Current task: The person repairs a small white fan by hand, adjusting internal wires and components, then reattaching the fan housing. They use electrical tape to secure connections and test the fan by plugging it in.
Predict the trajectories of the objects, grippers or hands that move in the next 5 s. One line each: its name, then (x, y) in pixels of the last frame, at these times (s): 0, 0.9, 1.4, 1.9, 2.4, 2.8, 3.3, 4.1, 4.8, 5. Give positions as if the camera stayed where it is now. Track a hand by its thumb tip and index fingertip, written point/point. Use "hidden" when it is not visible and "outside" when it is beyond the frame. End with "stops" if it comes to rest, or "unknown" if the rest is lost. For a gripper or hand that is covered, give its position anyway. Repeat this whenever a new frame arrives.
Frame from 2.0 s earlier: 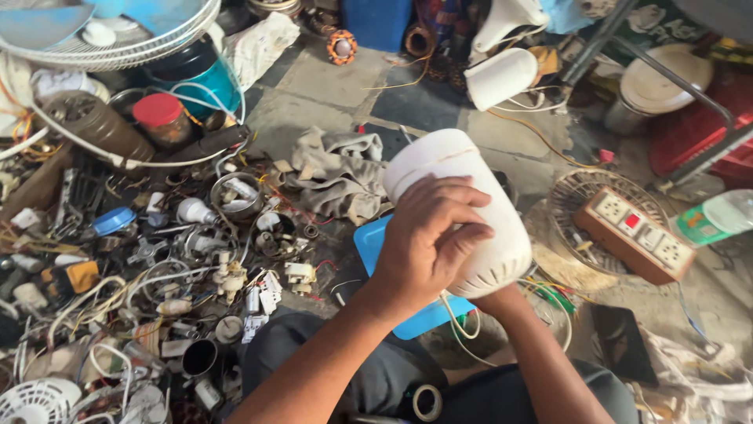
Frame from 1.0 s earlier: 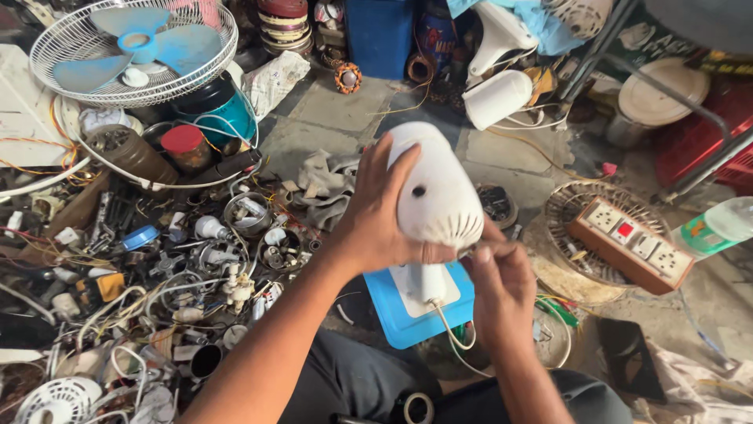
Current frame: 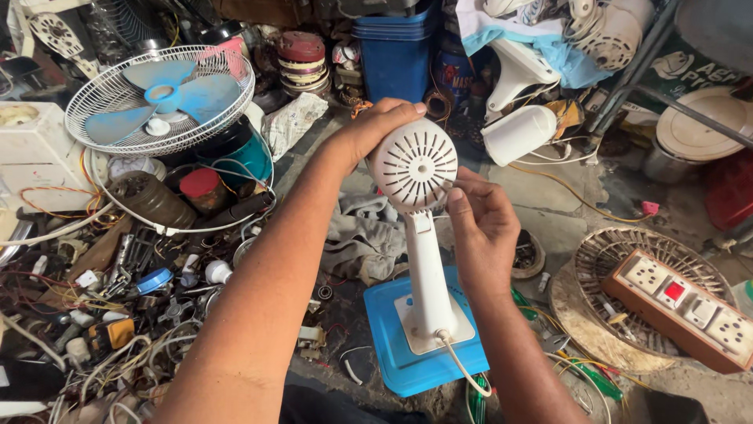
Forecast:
small white fan body with motor and stand: (427, 277) (430, 301) (427, 306) (432, 307) (425, 320) (430, 320) (433, 308) (450, 270) (447, 284) (449, 284)
white vented motor cover: (415, 165) (419, 175) (411, 174) (413, 174) (391, 190) (391, 184) (396, 185) (358, 168) (346, 205) (351, 210)
left hand: (419, 108)/(418, 118) (422, 118)/(417, 122) (409, 118)/(409, 121) (394, 115)/(399, 132) (375, 122)/(392, 142) (365, 122)/(387, 139) (370, 119)/(388, 141) (316, 117)/(344, 128) (284, 154)/(312, 162) (286, 156)/(316, 163)
right hand: (455, 195)/(456, 189) (391, 213)/(473, 157) (375, 207)/(455, 150) (378, 207)/(454, 149) (369, 231)/(448, 169) (372, 223)/(445, 157) (379, 228)/(445, 159) (344, 210)/(410, 140) (339, 262)/(400, 182) (344, 268)/(406, 189)

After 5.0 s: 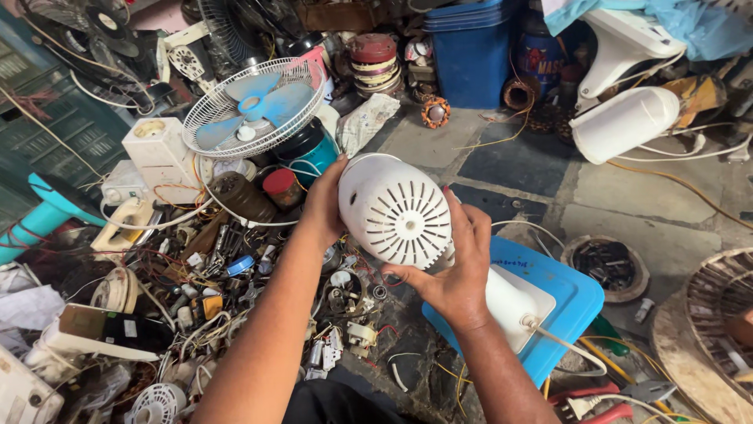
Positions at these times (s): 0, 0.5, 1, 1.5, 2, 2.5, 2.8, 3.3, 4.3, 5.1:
small white fan body with motor and stand: (504, 300) (497, 304) (503, 302) (478, 292) (502, 315) (485, 350) (468, 294) (479, 306) (476, 327) (484, 321)
white vented motor cover: (397, 213) (376, 214) (395, 217) (444, 218) (486, 228) (565, 296) (590, 355) (605, 354) (564, 246) (546, 246)
left hand: (341, 158)/(371, 164) (323, 167)/(351, 168) (330, 169)/(356, 171) (362, 166)/(387, 169) (401, 167)/(419, 182) (443, 243)/(440, 227) (431, 305)/(417, 263) (440, 332)/(403, 264) (466, 228)/(445, 203) (384, 386)/(388, 366)
right hand: (381, 273)/(450, 192) (367, 277)/(429, 193) (380, 281)/(442, 197) (415, 289)/(482, 212) (461, 306)/(525, 249) (546, 373)/(583, 325) (561, 423)/(601, 378) outside/(610, 387) outside outside

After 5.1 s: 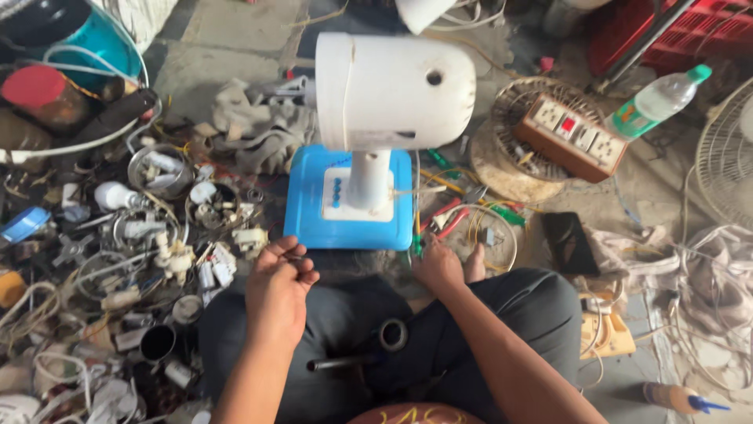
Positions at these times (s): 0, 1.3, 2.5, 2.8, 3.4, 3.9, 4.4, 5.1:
small white fan body with motor and stand: (368, 174) (371, 205) (368, 197) (368, 203) (342, 205) (351, 212) (359, 214) (334, 223)
white vented motor cover: (406, 92) (453, 137) (448, 120) (445, 131) (414, 160) (392, 160) (364, 147) (255, 108)
green-handled screwdriver: (418, 239) (427, 46) (432, 117) (407, 81) (626, 207) (472, 187) (440, 174) (335, 141)
left hand: (296, 262)/(294, 244) (382, 106)/(346, 67) (372, 82)/(340, 55) (370, 96)/(339, 65) (336, 119)/(318, 78) (322, 123)/(301, 70) (302, 87)/(303, 59) (181, 30)/(222, 49)
right hand: (417, 256)/(424, 243) (472, 97)/(490, 27) (504, 139)/(541, 67) (446, 131)/(445, 63) (635, 221)/(646, 203) (426, 233)/(463, 125) (381, 205)/(434, 114) (278, 170)/(330, 82)

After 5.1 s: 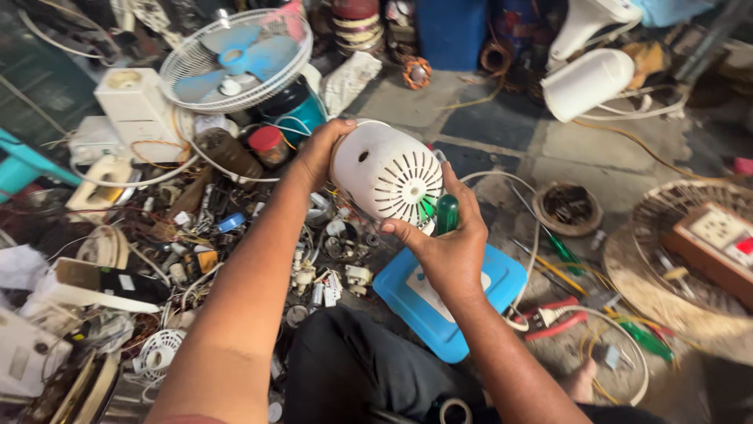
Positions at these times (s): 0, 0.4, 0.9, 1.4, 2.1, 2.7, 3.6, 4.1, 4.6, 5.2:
small white fan body with motor and stand: (429, 286) (455, 262) (453, 262) (459, 265) (464, 271) (435, 264) (458, 275) (450, 262) (443, 228) (455, 262)
white vented motor cover: (389, 175) (347, 155) (350, 156) (362, 164) (365, 171) (407, 193) (477, 211) outside (649, 341) (646, 347)
green-handled screwdriver: (442, 213) (389, 183) (393, 196) (400, 205) (410, 219) (457, 247) (543, 248) outside (752, 414) (744, 422)
left hand: (351, 119)/(377, 131) (321, 102)/(350, 122) (316, 107)/(343, 123) (324, 112)/(348, 127) (320, 121)/(349, 135) (359, 137)/(378, 152) (427, 157)/(432, 156) (404, 161)/(415, 161) (503, 285)/(537, 239) (485, 204)/(502, 180)
right hand: (384, 228)/(445, 166) (343, 206)/(396, 132) (349, 205)/(401, 143) (359, 211)/(417, 151) (367, 224)/(425, 163) (409, 253)/(466, 194) (471, 271)/(564, 189) outside (655, 398)/outside (644, 401)/(748, 357)

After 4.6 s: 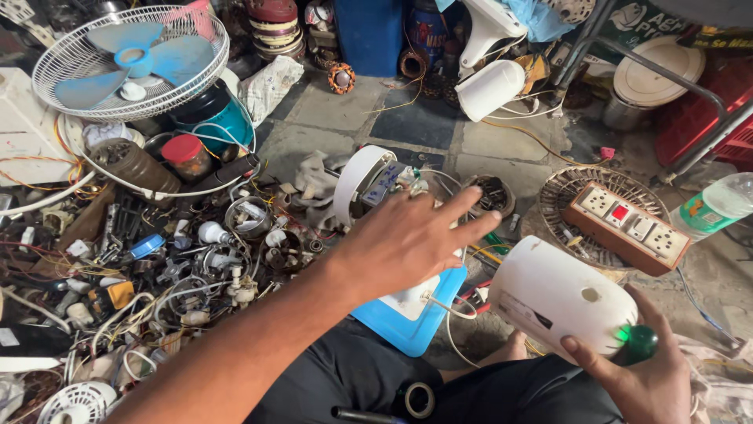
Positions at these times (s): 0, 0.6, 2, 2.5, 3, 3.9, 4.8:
small white fan body with motor and stand: (394, 224) (409, 254) (411, 258) (405, 258) (394, 265) (385, 256) (387, 267)
white vented motor cover: (562, 300) (563, 305) (564, 307) (546, 274) (471, 243) (466, 241) (465, 235)
green-handled screwdriver: (635, 342) (631, 349) (629, 356) (641, 331) (555, 287) (551, 280) (556, 272)
left hand: (452, 269)/(477, 225) (428, 199)/(441, 176) (432, 203)/(434, 184) (422, 211)/(425, 200) (413, 196)/(433, 165) (391, 170)/(413, 149) (381, 209)/(388, 166)
right hand: (573, 345)/(631, 292) (565, 350)/(627, 299) (564, 352)/(634, 308) (557, 339)/(627, 262) (483, 306)/(548, 226) (488, 299)/(540, 224) (490, 289)/(543, 217)

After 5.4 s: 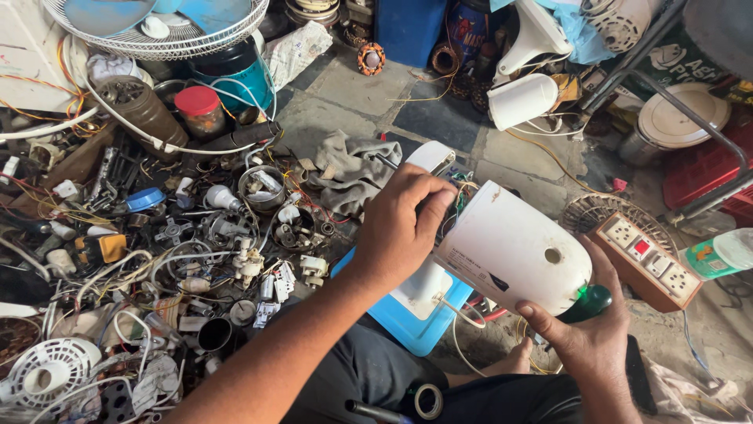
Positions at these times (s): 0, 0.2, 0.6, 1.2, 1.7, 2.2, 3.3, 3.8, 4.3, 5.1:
small white fan body with motor and stand: (426, 273) (431, 272) (433, 259) (442, 263) (440, 262) (435, 254) (435, 254) (435, 254) (435, 254) (431, 276)
white vented motor cover: (514, 252) (530, 262) (546, 355) (476, 326) (491, 332) stops
green-handled screwdriver: (588, 302) (604, 318) (613, 397) (528, 376) hidden hidden hidden hidden hidden hidden
roll of electrical tape: (427, 400) (427, 400) (427, 400) (427, 400) (422, 401) (454, 352) hidden hidden (424, 416) (424, 416)
small piece of green tape: hidden hidden hidden hidden hidden hidden (378, 292) (375, 238) (492, 246) (497, 198)
left hand: (455, 201)/(449, 191) (457, 204)/(450, 194) (462, 201)/(456, 190) (470, 180)/(452, 180) (470, 190)/(458, 185) (440, 256)/(423, 246) (391, 297)/(387, 301) (368, 254)/(362, 219) (452, 251)/(457, 201) (481, 205)/(482, 193)
right hand: (523, 307)/(583, 243) (537, 321)/(599, 260) (549, 399)/(604, 330) (476, 354)/(510, 307) (417, 419)/(416, 393) (452, 362)/(442, 347) (395, 314)/(390, 294) (403, 401)/(409, 363) (490, 264)/(492, 269) (491, 205)/(493, 211)

